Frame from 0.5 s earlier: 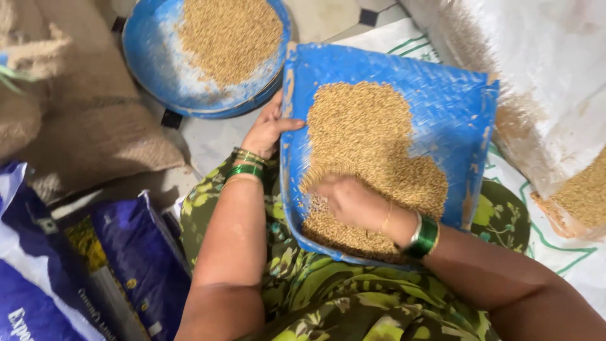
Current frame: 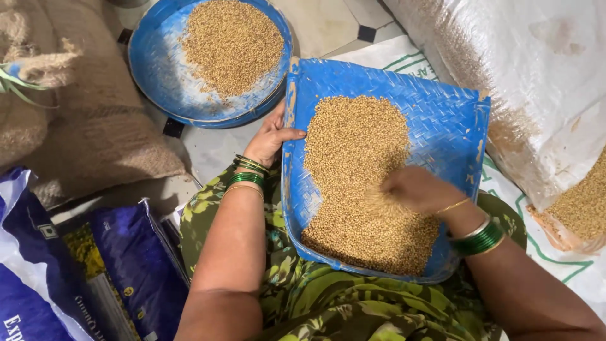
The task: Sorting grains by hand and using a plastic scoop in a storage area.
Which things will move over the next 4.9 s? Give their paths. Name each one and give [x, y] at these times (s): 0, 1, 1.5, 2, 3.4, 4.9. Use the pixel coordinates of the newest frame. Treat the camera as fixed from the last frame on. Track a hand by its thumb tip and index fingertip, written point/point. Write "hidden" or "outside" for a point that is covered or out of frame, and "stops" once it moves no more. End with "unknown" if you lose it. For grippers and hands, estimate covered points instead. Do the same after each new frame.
right hand: [399, 191]/[393, 192] [350, 164]/[335, 155] [310, 169]/[308, 164] [320, 138]/[323, 128] [351, 114]/[344, 102] [359, 155]/[354, 157]

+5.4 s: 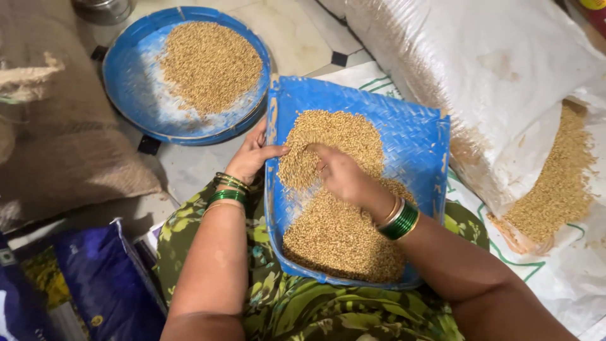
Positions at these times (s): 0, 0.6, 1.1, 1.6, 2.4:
right hand: [326, 170]/[310, 146] [398, 207]/[386, 202] [395, 139]/[386, 133] [379, 138]/[379, 138] [326, 161]/[325, 157]

